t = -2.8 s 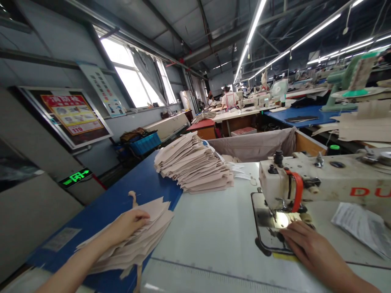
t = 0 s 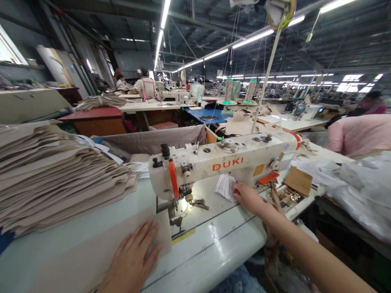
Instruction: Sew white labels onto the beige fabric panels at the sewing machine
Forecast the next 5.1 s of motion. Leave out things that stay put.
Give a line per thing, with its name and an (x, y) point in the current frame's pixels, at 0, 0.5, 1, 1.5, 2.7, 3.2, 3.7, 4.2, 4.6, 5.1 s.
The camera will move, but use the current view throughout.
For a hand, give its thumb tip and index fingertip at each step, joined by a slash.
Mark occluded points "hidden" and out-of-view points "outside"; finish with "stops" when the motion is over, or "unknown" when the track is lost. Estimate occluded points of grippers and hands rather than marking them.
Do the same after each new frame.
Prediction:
beige fabric panel: (107, 256) (98, 270) outside outside (87, 292) (88, 291) (87, 291) (111, 258) (114, 252) (113, 254)
white label: hidden (231, 196) (156, 258) (156, 245) (153, 237) (154, 236) (153, 237) (163, 219) (163, 217) (162, 215)
left hand: (156, 247)/(156, 228) (165, 243)/(169, 227) (163, 251)/(164, 257) (150, 251)/(157, 239) (160, 234)/(168, 233) (159, 238)/(168, 232) (162, 244)/(171, 230) (172, 228)/(179, 217) (172, 226)/(180, 215) (171, 221)/(178, 212)
right hand: (236, 195)/(234, 195) (229, 201)/(228, 205) (170, 258)/(167, 260) (161, 238)/(166, 241) (174, 262)/(168, 256) (173, 241)/(170, 237) (174, 237)/(173, 236) (182, 220)/(182, 222) stops

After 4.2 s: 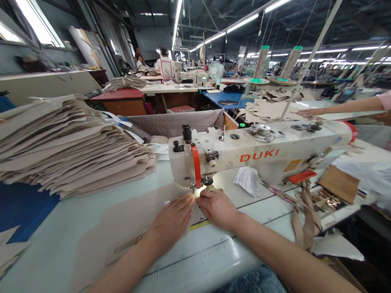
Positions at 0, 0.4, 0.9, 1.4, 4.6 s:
beige fabric panel: (133, 232) (135, 227) (134, 229) (119, 245) hidden
white label: (180, 201) (180, 199) (180, 197) (171, 207) hidden
beige fabric panel: (6, 242) (6, 242) (6, 242) (6, 242) (136, 231)
left hand: (189, 212)/(195, 201) (189, 209)/(196, 199) (188, 205)/(195, 196) (179, 216)/(187, 204) (178, 245)/(178, 230)
right hand: (198, 205)/(198, 206) (198, 203)/(196, 203) (198, 203)/(197, 203) (200, 206)/(198, 208) (257, 188)/(255, 186)

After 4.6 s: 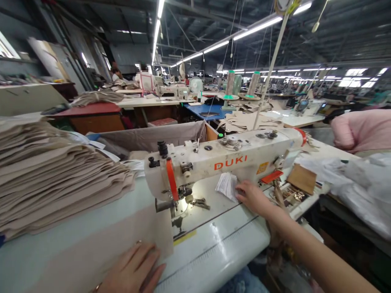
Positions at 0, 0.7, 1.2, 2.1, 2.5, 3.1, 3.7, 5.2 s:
beige fabric panel: (110, 260) (87, 289) outside outside outside (89, 291) (89, 290) (109, 255)
white label: hidden (208, 224) (151, 256) (147, 235) (153, 232) (153, 236) (153, 232) (164, 214)
left hand: (161, 268)/(161, 251) (174, 256)/(180, 239) (149, 255)/(153, 246) (158, 239)/(166, 234) (162, 233)/(170, 231) (161, 235)/(170, 231) (159, 239)/(171, 230) (173, 226)/(180, 214)
right hand: (238, 194)/(236, 192) (211, 229)/(209, 234) (169, 249)/(166, 241) (177, 226)/(173, 232) (176, 253)/(172, 249) (177, 252)/(173, 249) (176, 234)/(173, 232) (182, 219)/(182, 221)

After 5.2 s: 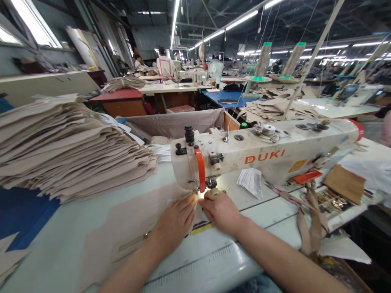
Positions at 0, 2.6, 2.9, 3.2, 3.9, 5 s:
beige fabric panel: (137, 230) outside outside outside hidden hidden
beige fabric panel: (6, 246) hidden hidden outside (128, 241) (108, 274)
left hand: (193, 212)/(199, 202) outside unknown
right hand: (202, 206)/(201, 209) (204, 217)/(198, 215) (204, 216)/(199, 217) (202, 212)/(200, 217) (258, 189)/(256, 187) (191, 237)/(185, 237)

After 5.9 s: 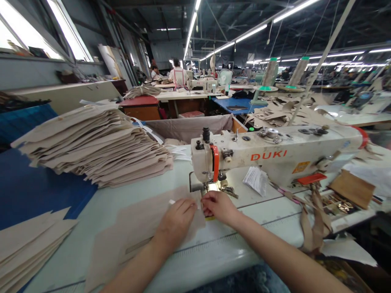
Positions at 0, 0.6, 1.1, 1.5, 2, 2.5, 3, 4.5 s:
beige fabric panel: (144, 238) (144, 236) (145, 235) (145, 234) (145, 234) (152, 228) (158, 215) (139, 246)
white label: (185, 203) (188, 209) (188, 210) (188, 210) (188, 208) (191, 202) (195, 193) (179, 219)
left hand: (192, 211)/(198, 210) (194, 209)/(201, 209) (195, 210)/(200, 209) (194, 211)/(201, 209) (195, 211)/(201, 209) (199, 212)/(204, 202) (203, 203)/(208, 194) (159, 249)/(148, 219)
right hand: (201, 203)/(202, 206) (204, 229)/(201, 225) (205, 229)/(201, 225) (204, 228)/(201, 225) (206, 216)/(202, 212) (207, 207)/(207, 208) (210, 198)/(209, 200) (212, 203)/(210, 207)

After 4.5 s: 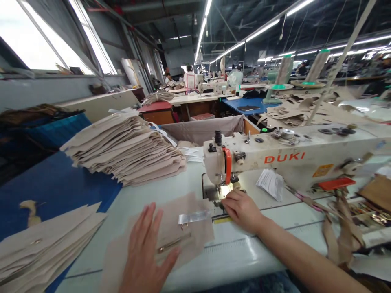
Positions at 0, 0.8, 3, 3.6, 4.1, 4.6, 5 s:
beige fabric panel: (159, 240) hidden (105, 126) (105, 126) (105, 126) hidden hidden
white label: (194, 217) (192, 230) hidden hidden hidden hidden hidden
beige fabric panel: (43, 236) (43, 236) (43, 236) (4, 241) outside (162, 219) (173, 213)
right hand: (225, 204)/(224, 208) (214, 233)/(209, 232) unknown

